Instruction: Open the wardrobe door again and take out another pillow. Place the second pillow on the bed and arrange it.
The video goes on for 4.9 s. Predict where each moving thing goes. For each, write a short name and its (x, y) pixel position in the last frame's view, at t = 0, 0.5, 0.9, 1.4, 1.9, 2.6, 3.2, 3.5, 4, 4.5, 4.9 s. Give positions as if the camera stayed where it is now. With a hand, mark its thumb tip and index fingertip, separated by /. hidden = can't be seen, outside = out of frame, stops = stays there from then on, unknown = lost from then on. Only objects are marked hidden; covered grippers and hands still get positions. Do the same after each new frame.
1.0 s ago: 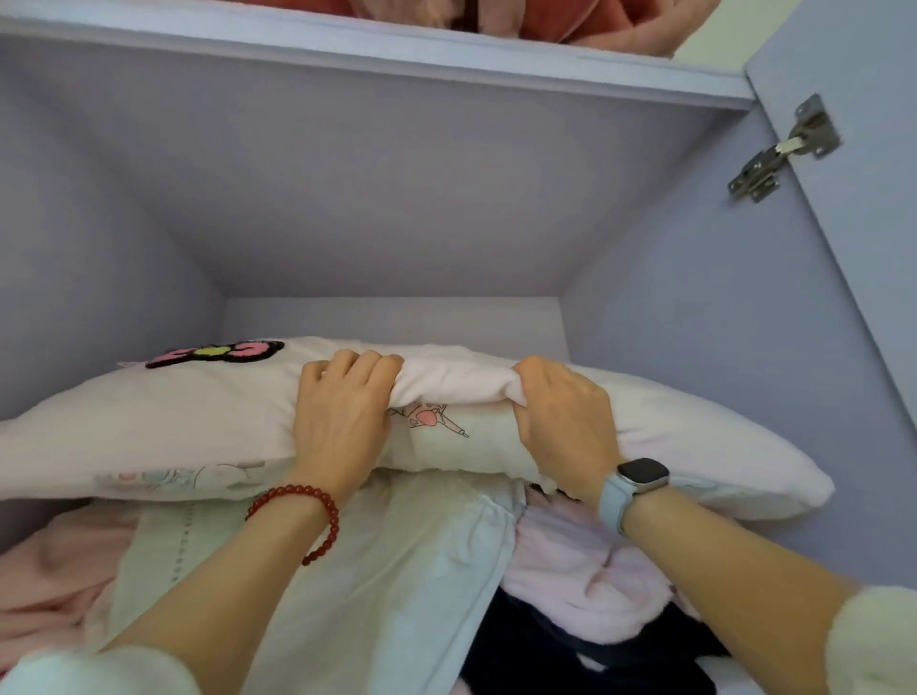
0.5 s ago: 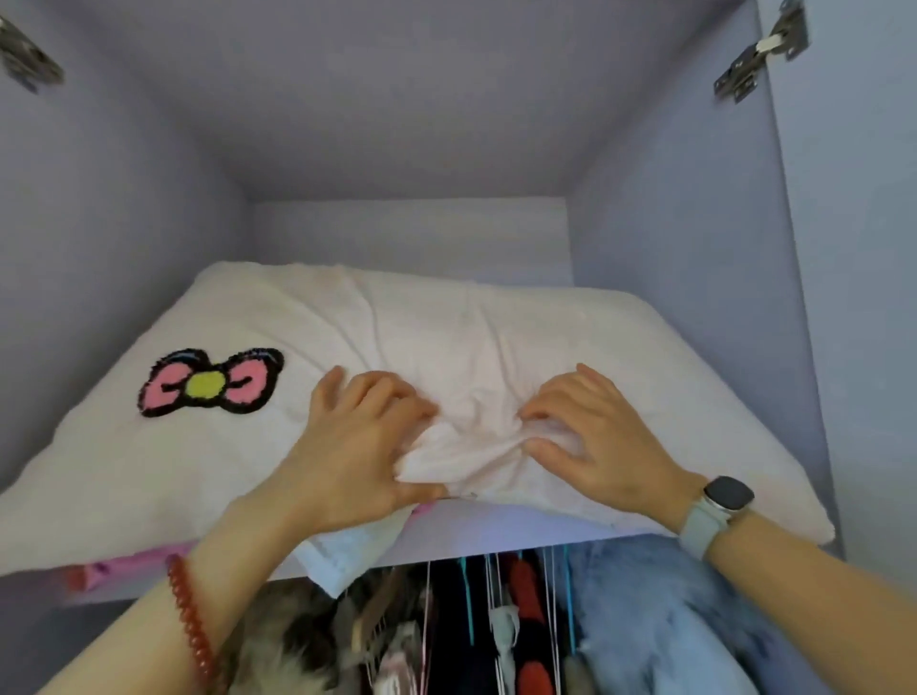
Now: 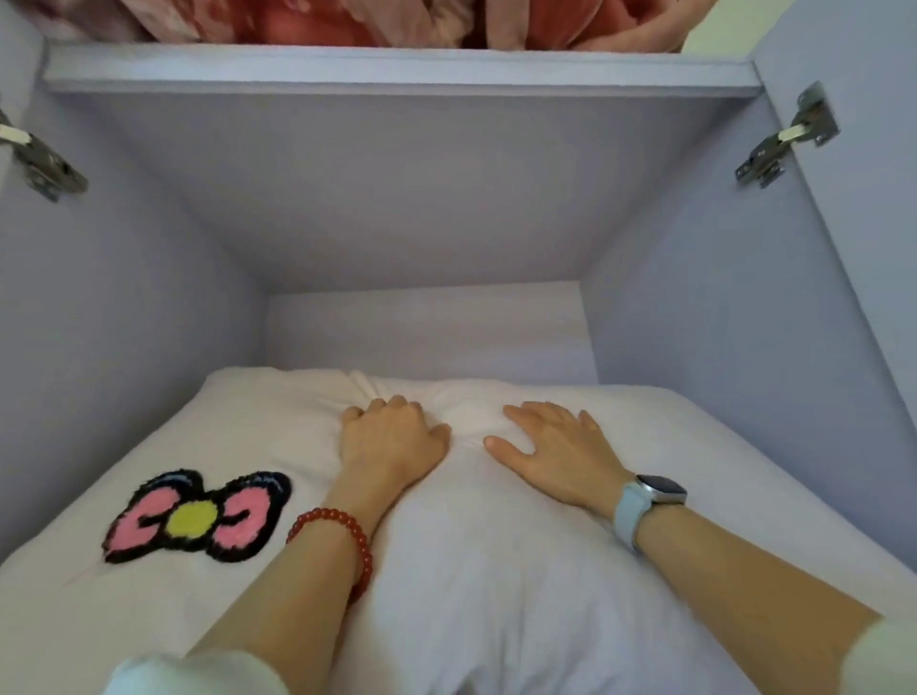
pale pink pillow with bow patch: (458, 523) (446, 534) (459, 546) outside hidden hidden hidden hidden hidden hidden hidden
left hand: (439, 421)/(412, 419) (445, 403)/(421, 418) (455, 342)/(414, 306) (427, 383)/(417, 429) outside unknown
right hand: (487, 435)/(505, 396) (525, 424)/(529, 356) (530, 454)/(527, 394) (552, 438)/(584, 358) outside unknown

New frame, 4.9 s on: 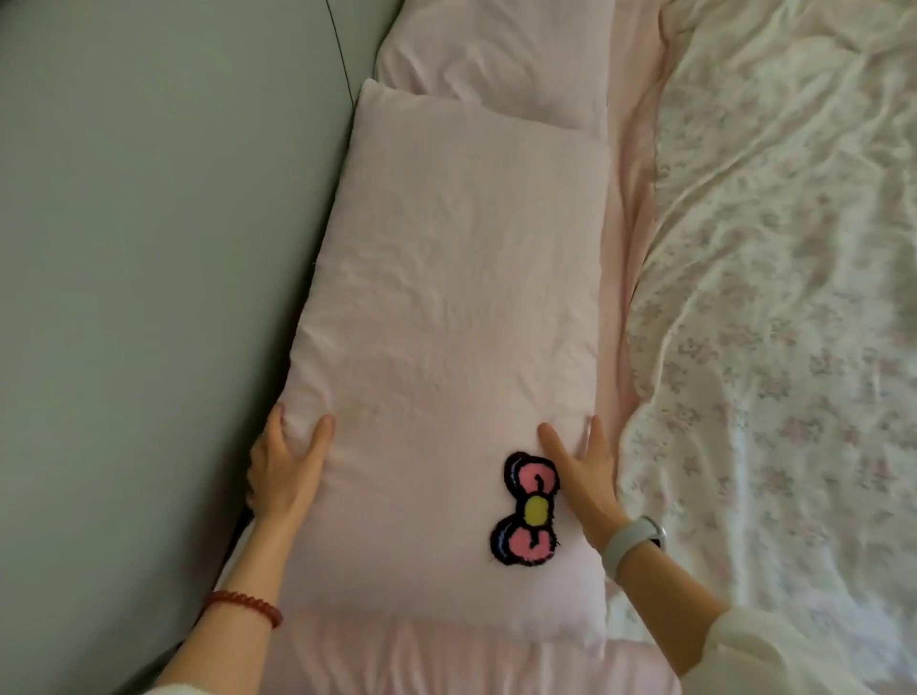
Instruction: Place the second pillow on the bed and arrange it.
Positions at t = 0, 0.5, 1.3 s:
pale pink pillow with bow patch: (456, 337) (487, 383) (457, 388)
left hand: (331, 418)/(281, 403) (347, 488)/(308, 474) (305, 532)/(267, 512)
right hand: (541, 425)/(590, 408) (638, 461)/(645, 458) (538, 558)/(575, 527)

